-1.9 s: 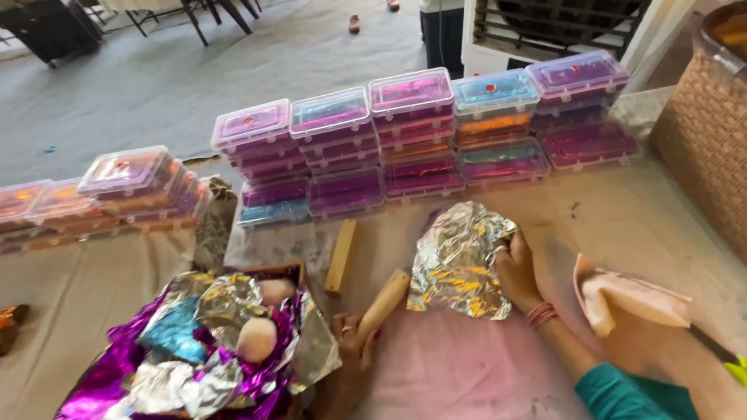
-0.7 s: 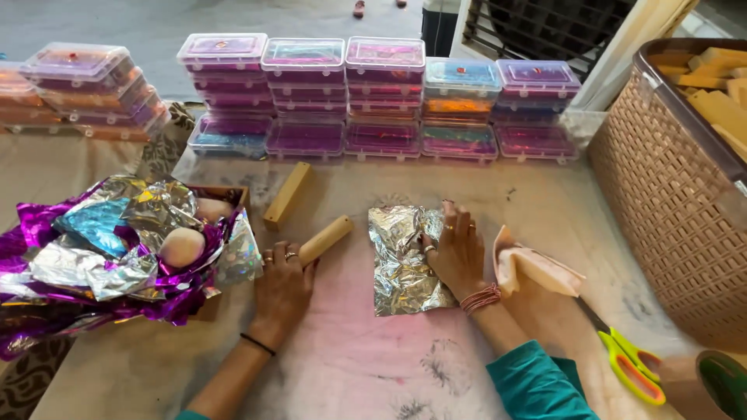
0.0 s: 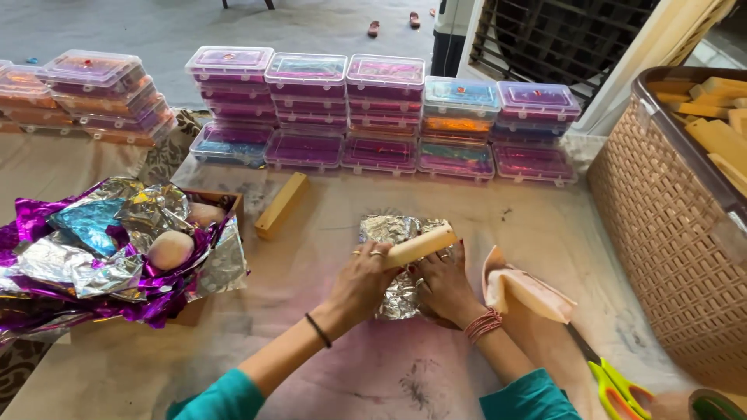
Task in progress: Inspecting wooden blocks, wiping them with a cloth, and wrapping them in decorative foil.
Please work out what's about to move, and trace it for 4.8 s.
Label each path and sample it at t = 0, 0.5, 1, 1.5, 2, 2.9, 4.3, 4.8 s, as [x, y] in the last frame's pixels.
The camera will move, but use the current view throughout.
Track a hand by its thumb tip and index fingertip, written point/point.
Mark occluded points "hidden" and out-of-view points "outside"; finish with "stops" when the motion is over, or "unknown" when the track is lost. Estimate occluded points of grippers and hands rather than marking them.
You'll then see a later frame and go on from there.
long wooden block: [416, 249] [411, 272] [406, 272] [412, 269] [409, 269] [416, 280] hidden hidden
left hand: [397, 270]/[387, 250] [393, 286]/[392, 261] [387, 283]/[380, 249] [379, 278]/[370, 237] [382, 285]/[384, 253] [376, 271]/[381, 264] [370, 262]/[372, 259] [368, 264]/[364, 239]
right hand: [416, 280]/[414, 259] [452, 251]/[441, 237] [439, 284]/[441, 263] [443, 282]/[444, 263] [446, 284]/[445, 263] [440, 296]/[443, 277] [448, 280]/[450, 271] [453, 270]/[454, 266]

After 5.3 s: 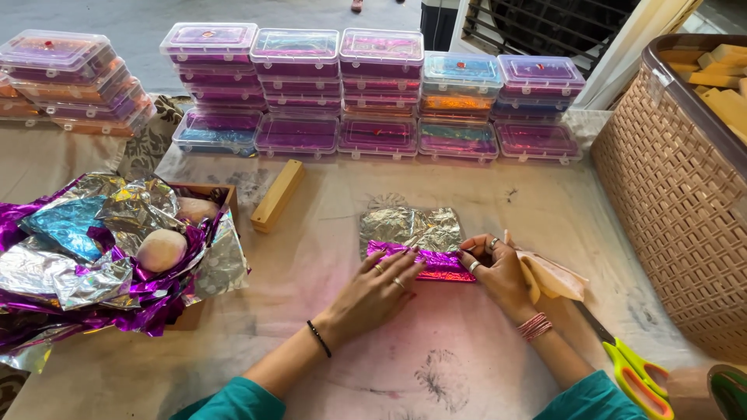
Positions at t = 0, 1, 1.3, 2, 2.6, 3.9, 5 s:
purple and silver foil sheet: [414, 245] [409, 250] [409, 251] [408, 255] [409, 257] stops
left hand: [411, 293]/[419, 262] [400, 285]/[396, 261] [400, 281]/[382, 260] [397, 272]/[379, 255] [393, 268]/[372, 251] [400, 278]/[391, 249] [392, 272]/[393, 243]
right hand: [461, 257]/[462, 250] [439, 284]/[439, 258] [442, 282]/[441, 259] [436, 278]/[437, 251] [437, 277]/[436, 253] [441, 272]/[448, 258] [442, 277]/[446, 252]

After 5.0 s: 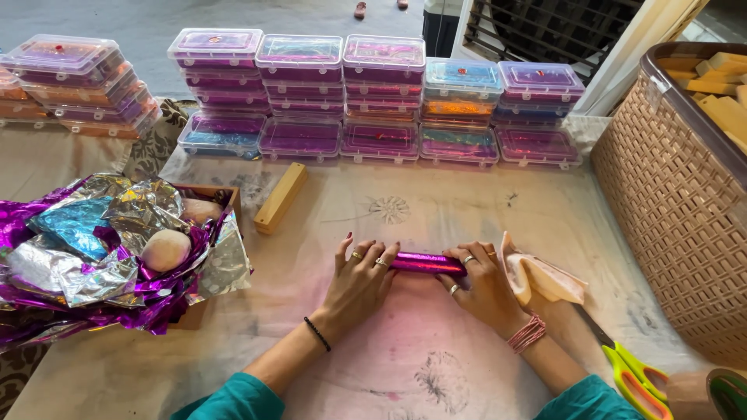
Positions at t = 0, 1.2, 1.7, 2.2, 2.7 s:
purple and silver foil sheet: [414, 262] [413, 260] [416, 260] [409, 245] [432, 188]
left hand: [393, 273]/[394, 244] [391, 269]/[392, 245] [393, 270]/[396, 250] [386, 257]/[386, 235] [411, 188]/[409, 187]
right hand: [443, 278]/[447, 253] [449, 269]/[446, 250] [449, 275]/[442, 255] [460, 253]/[462, 233] [468, 244]/[469, 233]

